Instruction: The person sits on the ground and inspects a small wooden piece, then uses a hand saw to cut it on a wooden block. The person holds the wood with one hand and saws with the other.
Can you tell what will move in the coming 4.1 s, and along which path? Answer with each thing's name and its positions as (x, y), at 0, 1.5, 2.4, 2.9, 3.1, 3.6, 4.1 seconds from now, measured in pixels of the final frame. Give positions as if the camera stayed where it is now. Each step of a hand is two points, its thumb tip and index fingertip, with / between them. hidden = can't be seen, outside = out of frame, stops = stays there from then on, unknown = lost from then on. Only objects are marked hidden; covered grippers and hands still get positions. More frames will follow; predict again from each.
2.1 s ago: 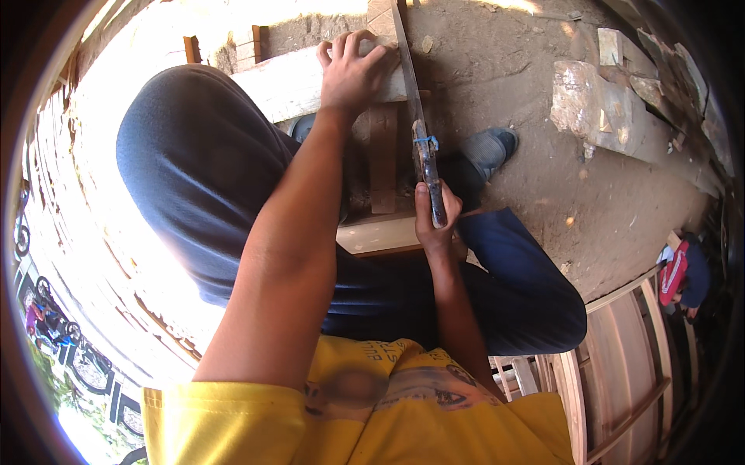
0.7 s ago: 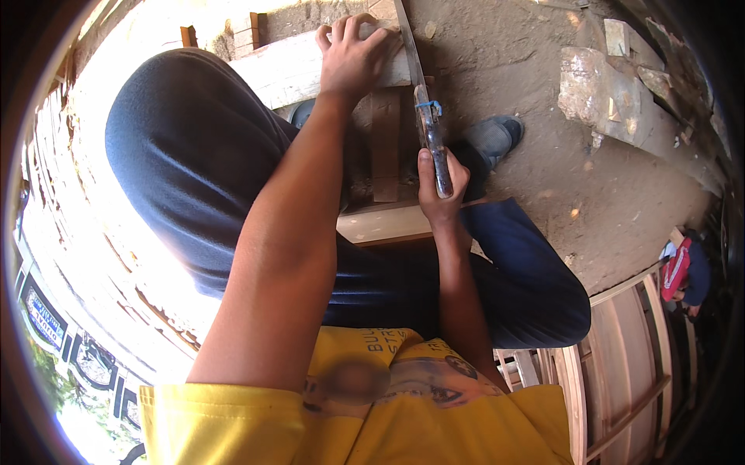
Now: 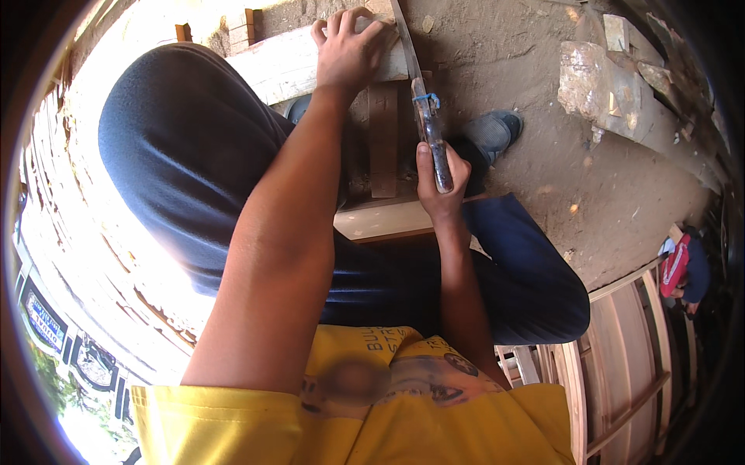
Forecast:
hand saw with blue string on handle: (417, 81) (421, 102) (422, 106) (415, 79) (419, 97) (415, 75) (419, 76)
right hand: (420, 150)/(424, 163) (423, 166)/(424, 176) (429, 163)/(429, 176) (419, 144)/(420, 155) (423, 155)/(424, 165) (419, 142)/(421, 148) (423, 141)/(426, 151)

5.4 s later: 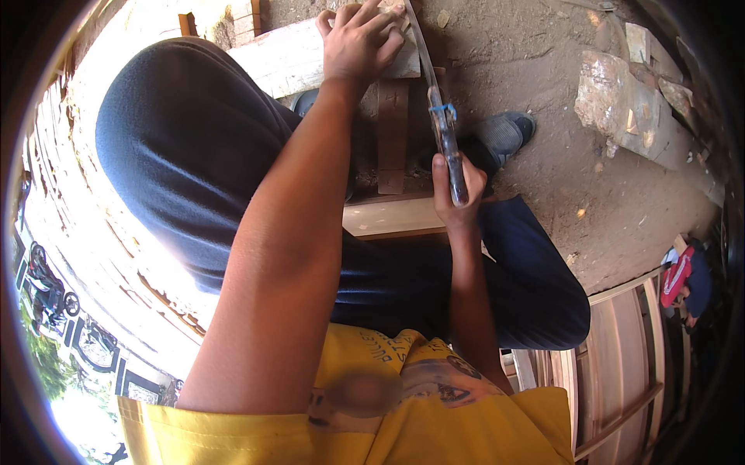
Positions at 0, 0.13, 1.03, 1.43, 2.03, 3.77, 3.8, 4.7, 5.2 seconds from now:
hand saw with blue string on handle: (433, 90) (432, 73) (438, 79) (434, 67) (438, 84) (433, 82) (431, 72) (428, 66) (426, 81)
left hand: (399, 34)/(396, 15) (398, 34)/(396, 14) (399, 33)/(397, 11) (399, 35)/(397, 13) (399, 36)/(396, 14) (397, 38)/(400, 16) (398, 38)/(400, 15) (393, 17)/(391, 5) (380, 2)/(372, 11)
right hand: (437, 153)/(438, 162) (436, 145)/(438, 156) (446, 144)/(448, 155) (440, 139)/(442, 150) (442, 144)/(443, 156) (438, 145)/(439, 157) (437, 139)/(439, 150) (431, 132)/(432, 143) (428, 149)/(430, 161)

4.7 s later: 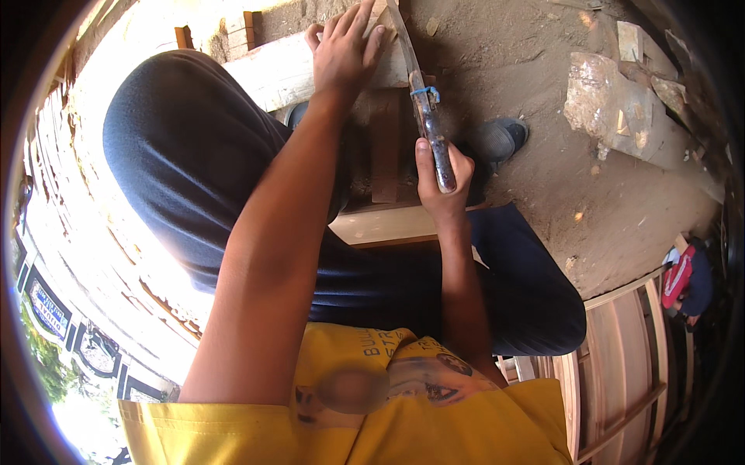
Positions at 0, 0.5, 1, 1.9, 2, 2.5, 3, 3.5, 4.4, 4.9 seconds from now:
hand saw with blue string on handle: (416, 76) (414, 90) (424, 114) (427, 96) (427, 96) (430, 114) (427, 82) (429, 122) (427, 80) (428, 98)
small wooden piece: (381, 16) (383, 13) (383, 15) (388, 7) (389, 7) (387, 9) (396, 20) stops
left hand: (381, 27)/(379, 15) (369, 12)/(362, 21) (373, 16)/(365, 21) (382, 14)/(367, 12) (383, 14)/(368, 14) (382, 17)/(368, 16) (384, 16)/(370, 16) (380, 15)/(362, 11) stops
right hand: (419, 141)/(421, 152) (417, 158)/(419, 169) (425, 178)/(428, 187) (425, 162)/(426, 172) (425, 162)/(427, 173) (426, 176)/(429, 188) (427, 157)/(428, 165) (423, 180)/(425, 186) (426, 157)/(428, 165) (426, 167)/(427, 172)

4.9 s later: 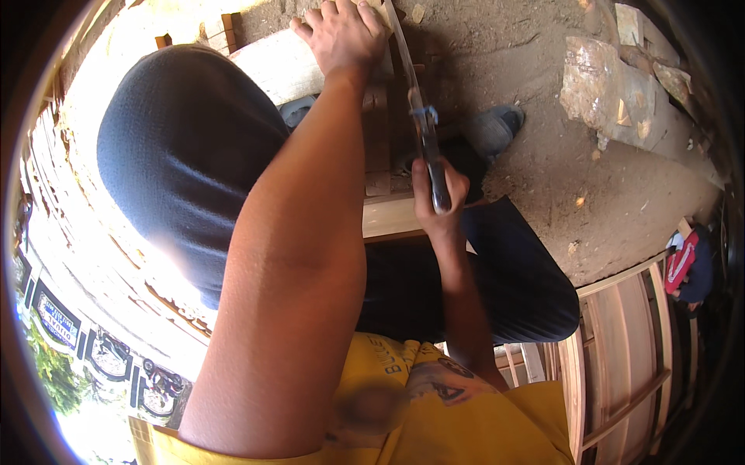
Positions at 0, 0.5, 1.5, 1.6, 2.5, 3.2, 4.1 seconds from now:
hand saw with blue string on handle: (414, 92) (419, 116) (419, 113) (422, 113) (416, 78) (418, 105) (423, 72)
small wooden piece: (380, 12) (380, 8) (378, 8) (379, 7) (378, 11) (388, 23) (394, 24)
right hand: (416, 163)/(417, 168) (415, 180)/(418, 185) (419, 172)/(423, 181) (422, 175)/(427, 186) (423, 148)/(427, 162) (414, 175)/(418, 185) (426, 154)/(425, 162)

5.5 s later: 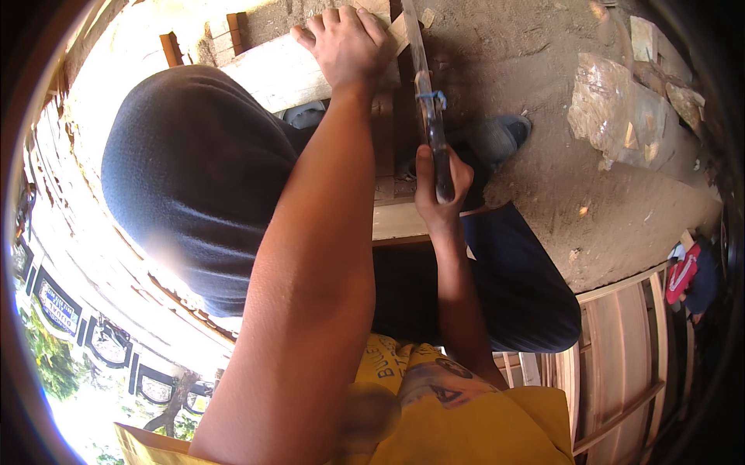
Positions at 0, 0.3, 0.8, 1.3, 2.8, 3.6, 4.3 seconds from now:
hand saw with blue string on handle: (423, 77) (428, 124) (422, 94) (420, 136) (429, 144) (422, 114) (428, 127)
right hand: (423, 160)/(424, 167) (426, 190)/(424, 192) (421, 177)/(424, 181) (413, 197)/(415, 200) (420, 195)/(423, 201) (417, 184)/(420, 191) (421, 178)/(420, 185)

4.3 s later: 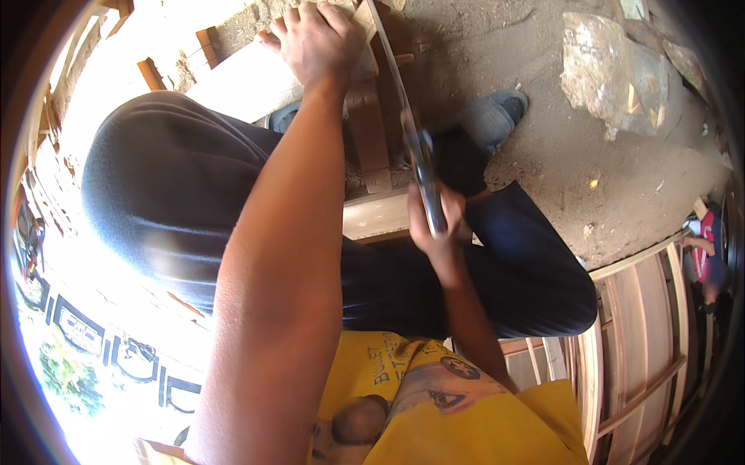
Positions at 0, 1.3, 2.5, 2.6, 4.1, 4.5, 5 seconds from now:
hand saw with blue string on handle: (407, 114) (406, 115) (408, 119) (392, 71) (411, 94) (407, 72) (418, 129)
right hand: (407, 169)/(407, 176) (411, 176)/(413, 184) (410, 185)/(409, 182) (409, 168)/(407, 161) (426, 177)/(426, 178) (418, 156)/(422, 163) (425, 190)/(423, 192)

